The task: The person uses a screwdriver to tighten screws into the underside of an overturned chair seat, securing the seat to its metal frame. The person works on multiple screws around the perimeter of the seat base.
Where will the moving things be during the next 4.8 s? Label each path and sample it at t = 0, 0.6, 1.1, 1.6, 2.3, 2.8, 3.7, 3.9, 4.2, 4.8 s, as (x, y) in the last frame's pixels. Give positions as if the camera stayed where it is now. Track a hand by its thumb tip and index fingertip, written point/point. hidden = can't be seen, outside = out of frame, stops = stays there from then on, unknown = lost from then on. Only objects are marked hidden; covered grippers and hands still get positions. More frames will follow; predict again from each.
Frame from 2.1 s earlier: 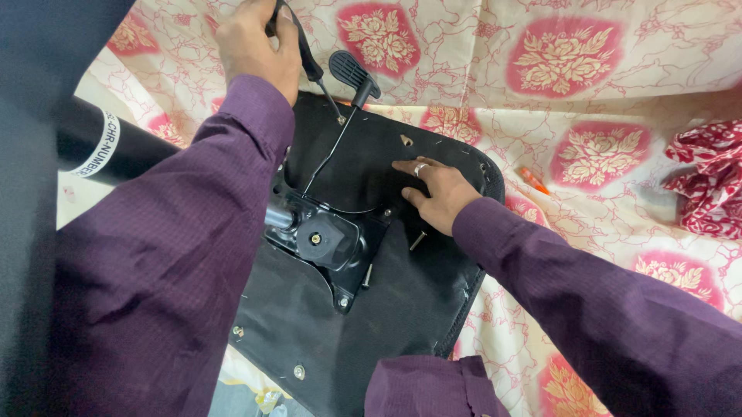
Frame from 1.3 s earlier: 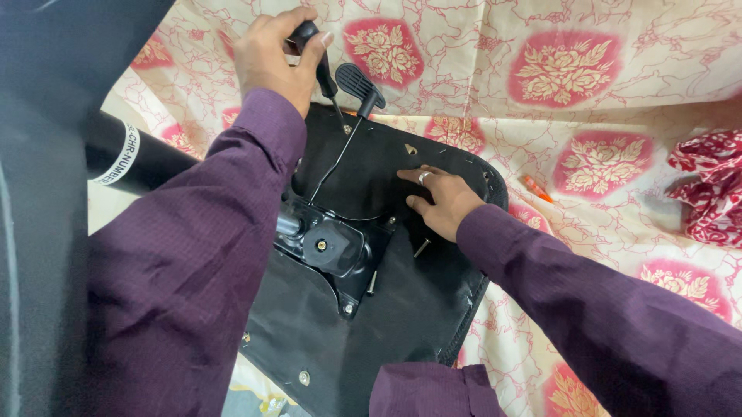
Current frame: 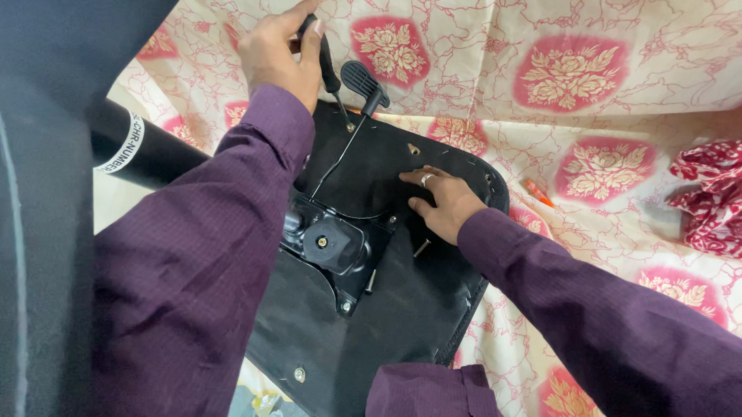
black-handled screwdriver: (327, 72) (321, 75) (320, 88) (323, 76) (330, 75) (338, 79) (329, 91) (322, 89) (317, 92) (327, 92)
metal screw: (350, 127) (351, 129) (350, 133) (337, 133) stops
left hand: (318, 27)/outside (299, 43)/outside (300, 43)/(288, 29) (342, 72)/(324, 61) (354, 125)/(320, 111) (373, 148)/(309, 107) (375, 153)/(318, 117) (373, 153)/(326, 118) (374, 157)/(338, 118) (379, 155)/(331, 125)
right hand: (412, 202)/(403, 176) (414, 205)/(405, 180) (414, 207)/(403, 182) (352, 74)/(352, 39) (332, 61)/(330, 29) (332, 53)/(341, 31) (304, 61)/(321, 43) (310, 61)/(324, 42) (298, 74)/(306, 50) (306, 61)/(324, 47)

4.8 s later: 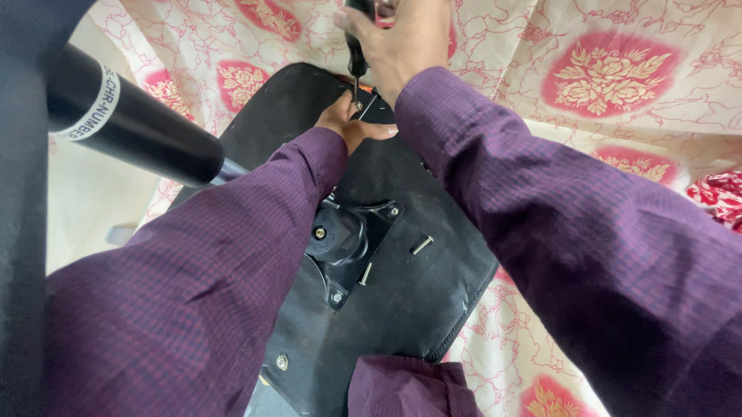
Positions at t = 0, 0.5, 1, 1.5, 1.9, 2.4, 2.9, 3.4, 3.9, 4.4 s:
black-handled screwdriver: (357, 53) (364, 49) (372, 54) (381, 54) (397, 37) (474, 112) (455, 158) (449, 155) stops
metal screw: (357, 105) (360, 100) (364, 102) (364, 103) (366, 95) (364, 98) (368, 93) (357, 91) hidden hidden
left hand: (394, 132)/(346, 92) (396, 130)/(347, 90) (400, 129)/(358, 96) (400, 128)/(377, 98) (382, 106)/(359, 77) (360, 97)/(364, 90) (366, 96)/(367, 86) (357, 85)/(357, 87) (359, 94)/(354, 87) (355, 95)/(359, 85)
right hand: (341, 14)/(362, 2) (354, 10)/(382, 6) (375, 25)/(390, 9) (391, 12)/(405, 11) outside/(428, 2) (541, 113)/(535, 111) (483, 164)/(505, 148) (474, 175)/(493, 147) stops

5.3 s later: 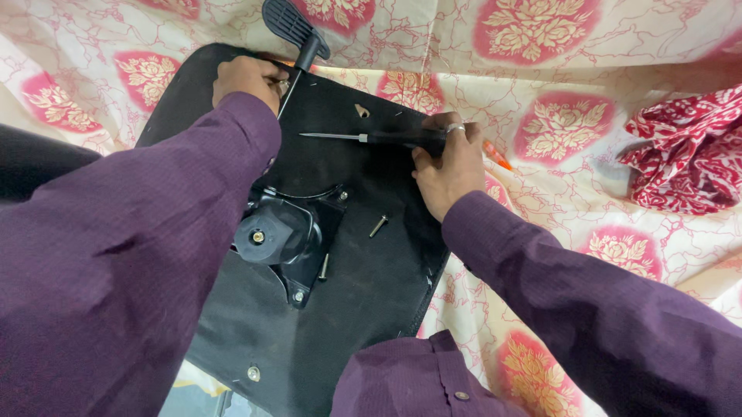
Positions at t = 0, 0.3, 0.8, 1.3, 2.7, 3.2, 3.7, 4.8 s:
metal screw: (283, 85) (281, 87) (279, 85) hidden hidden hidden (275, 100) (281, 86)
left hand: (275, 82)/(282, 73) (272, 84)/(279, 75) (270, 89)/(280, 74) (273, 85)/(278, 76) (272, 109)/(269, 102) (272, 108)/(268, 101) (275, 101)/(271, 89) (277, 94)/(278, 79)

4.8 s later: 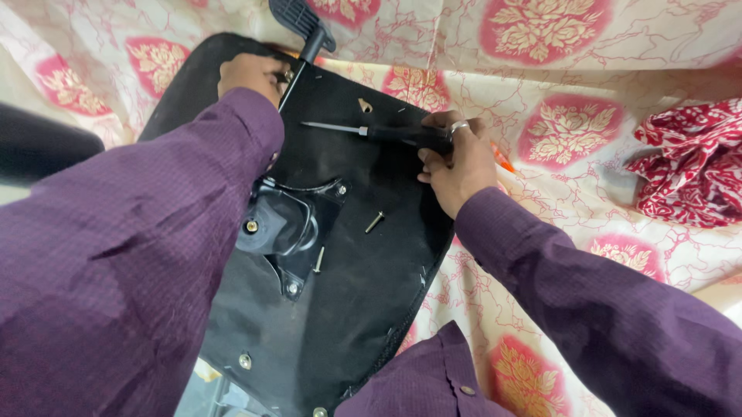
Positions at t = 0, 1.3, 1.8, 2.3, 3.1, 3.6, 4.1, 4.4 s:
metal screw: (285, 76) hidden hidden hidden (277, 72) (271, 71) (264, 71) hidden
left hand: (282, 84)/(283, 69) (276, 74)/(280, 68) (277, 74)/(274, 70) (281, 73)/(270, 67) (267, 74)/(277, 65) (277, 69)/(274, 66) (280, 72)/(268, 69) (277, 73)/(273, 65)

